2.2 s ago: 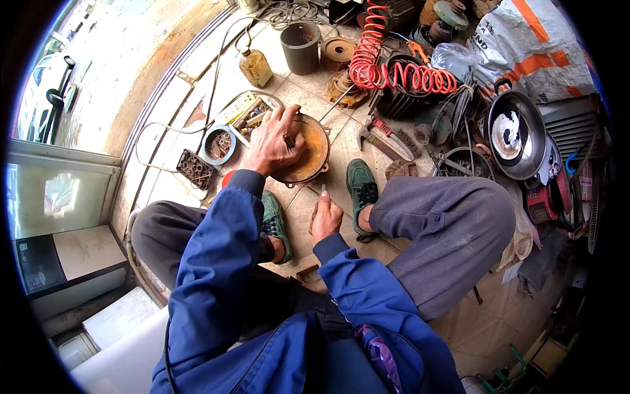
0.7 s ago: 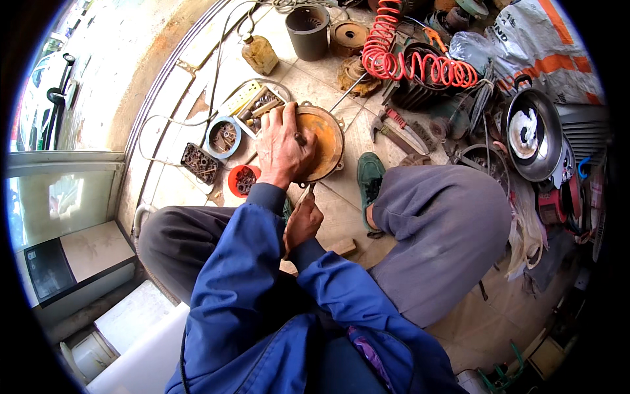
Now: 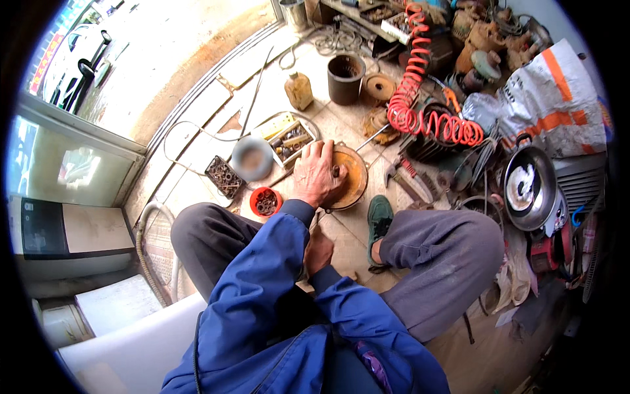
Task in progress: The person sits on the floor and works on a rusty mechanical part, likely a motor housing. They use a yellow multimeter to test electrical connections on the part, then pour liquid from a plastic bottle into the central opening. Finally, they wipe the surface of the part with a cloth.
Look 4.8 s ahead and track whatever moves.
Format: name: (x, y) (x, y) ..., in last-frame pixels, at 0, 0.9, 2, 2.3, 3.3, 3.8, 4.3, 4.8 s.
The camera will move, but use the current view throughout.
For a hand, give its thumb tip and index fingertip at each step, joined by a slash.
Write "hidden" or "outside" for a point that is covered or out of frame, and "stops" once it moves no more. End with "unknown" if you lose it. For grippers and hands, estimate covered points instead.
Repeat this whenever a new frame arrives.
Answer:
small metal wrench: (315, 221) (331, 259) stops
left hand: (343, 167)/(329, 143) (310, 175)/(302, 169) (325, 185)/(316, 178) (321, 184)/(313, 177) (342, 153)/(334, 177) (340, 150)/(336, 175) (339, 152)/(336, 174) (271, 164)/(277, 162)
right hand: (306, 229)/(306, 238) (376, 170)/(374, 183) (341, 174)/(353, 166) (338, 173)/(349, 164) (397, 127)/(404, 116) (417, 128)/(419, 116) (421, 127)/(425, 116) (420, 139)/(429, 131)

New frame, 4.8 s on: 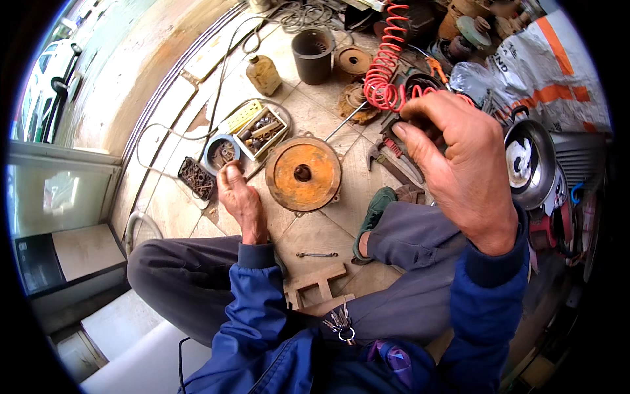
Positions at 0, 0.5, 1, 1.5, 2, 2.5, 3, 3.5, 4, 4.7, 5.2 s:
yellow power strip with cord: (242, 115) (242, 115) (242, 115) (242, 115) (242, 115) (242, 115) (242, 115) (242, 115) (242, 115) (247, 116) (231, 102)
left hand: (235, 166)/(242, 161) (268, 170)/(276, 166) (275, 172)/(283, 167) (277, 173)/(281, 166) (269, 168)/(276, 167) (247, 167)/(253, 174) (232, 157)/(237, 157) (256, 165)/(258, 166) (280, 199)/(284, 201) (236, 128)/(235, 119) (231, 119)/(222, 110)
right hand: (402, 131)/(413, 120) (322, 180)/(328, 158) (285, 164)/(308, 179) (299, 145)/(307, 158) (486, 137)/(487, 140) (564, 184)/(556, 178) (361, 295)/(360, 296) (403, 264)/(402, 262) (509, 130)/(506, 124) (407, 173)/(405, 149) (401, 179)/(399, 152)

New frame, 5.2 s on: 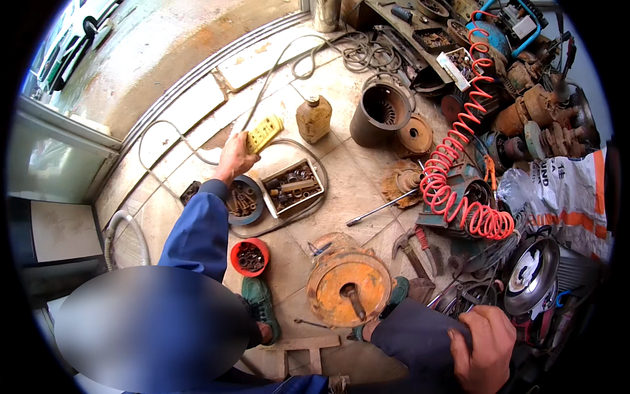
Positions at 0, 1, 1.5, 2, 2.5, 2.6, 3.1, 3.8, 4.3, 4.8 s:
rusty motor with round flange and shaft: (348, 285) (348, 285) (348, 285) (348, 285) (348, 285) (348, 285) (348, 285) (348, 285) (348, 285) (346, 271)
yellow power strip with cord: (262, 135) (187, 184) (132, 170) (142, 351) (461, 364) (470, 360) (462, 347) (438, 339) (396, 312) (386, 309)
left hand: (255, 155)/(247, 138) (199, 194)/(192, 187) (150, 176)/(147, 164) (171, 361)/(207, 273) (454, 349)/(492, 308) (384, 298)/(378, 250) (296, 278)/(281, 251) (397, 346)/(396, 327) (328, 235)/(311, 214) (321, 249)/(311, 232)
right hand: (453, 337)/(464, 317) (426, 340)/(438, 336) (436, 335)/(451, 329) (479, 350)/(450, 333) (542, 320)/(535, 304) (533, 323)/(534, 303) (467, 326)/(479, 299) (451, 313)/(456, 295) (395, 290)/(406, 268) (382, 284)/(389, 265)

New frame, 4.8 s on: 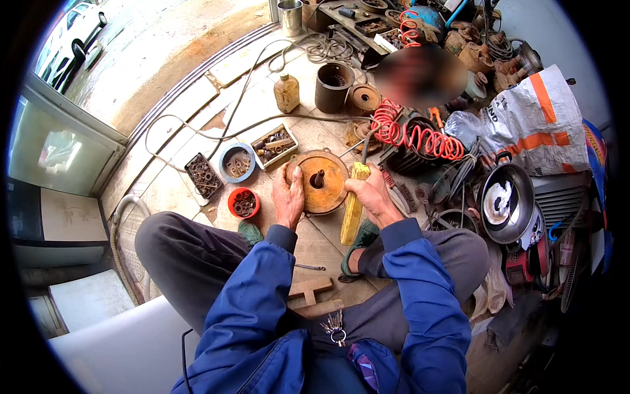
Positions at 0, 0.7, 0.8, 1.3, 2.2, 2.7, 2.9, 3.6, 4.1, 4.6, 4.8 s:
rusty motor with round flange and shaft: (318, 181) (300, 186) (300, 187) (288, 178) (299, 190) (303, 186) stops
yellow power strip with cord: (353, 204) (304, 258) (312, 254) (364, 231) (352, 204) (360, 173) (391, 173) (355, 145) stops
left hand: (297, 167)/(289, 161) (313, 162)/(312, 159) (306, 156)/(305, 151) (283, 219)/(284, 218) (269, 150)/(270, 160) (288, 137)/(281, 134) (279, 127)/(273, 123) (312, 174)/(311, 177) stops
right hand: (345, 181)/(350, 172) (301, 240)/(312, 222) (311, 236)/(321, 220) (374, 213)/(384, 204) (354, 198)/(364, 188) (365, 179)/(367, 171) (389, 175)/(386, 164) (348, 164)/(350, 160) (317, 172)/(313, 173) (323, 169)/(325, 172) (318, 166)/(320, 168)

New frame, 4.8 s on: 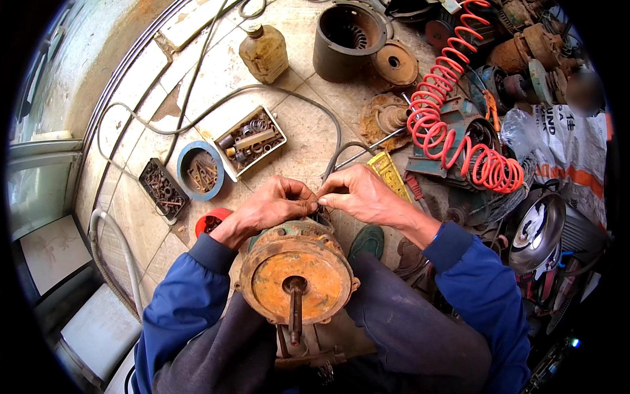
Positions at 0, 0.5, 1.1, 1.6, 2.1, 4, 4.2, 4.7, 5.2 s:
yellow power strip with cord: (388, 177) (386, 177) (383, 192) (377, 203) (379, 158) (358, 173) (353, 175) (349, 184) (346, 203)
right hand: (322, 201)/(324, 198) (385, 197)/(398, 183) (370, 197)/(372, 187) (377, 201)/(372, 186) (378, 160)/(375, 147) (355, 190)/(356, 165) (351, 193)/(352, 164) (346, 202)/(346, 168) (344, 213)/(344, 186)

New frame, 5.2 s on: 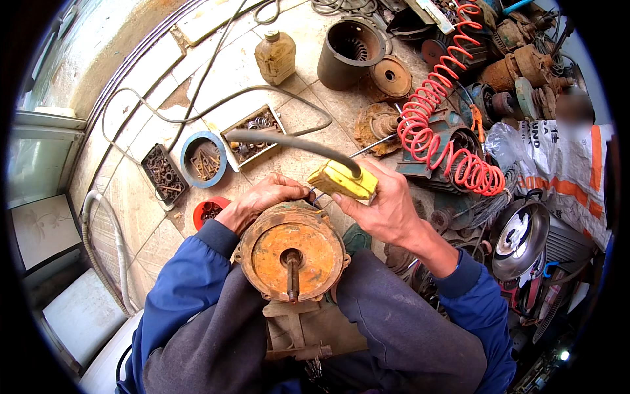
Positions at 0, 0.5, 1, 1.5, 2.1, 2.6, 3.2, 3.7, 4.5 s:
yellow power strip with cord: (343, 181) (338, 178) (338, 178) (337, 179) (338, 179) (377, 171) (389, 212) stops
left hand: (305, 192)/(312, 197) (303, 192)/(310, 196) (300, 191)/(308, 195) (301, 190)/(305, 197) (301, 190)/(305, 198) (305, 188)/(311, 191) (184, 199)/(186, 195) (278, 66)/(255, 43) unknown
right hand: (339, 196)/(341, 172) (332, 193)/(337, 170) (332, 196)/(334, 175) (333, 196)/(336, 173) (333, 196)/(336, 174) (377, 178)/(384, 164) (395, 205)/(404, 194) (365, 192)/(371, 184) outside/(561, 173)

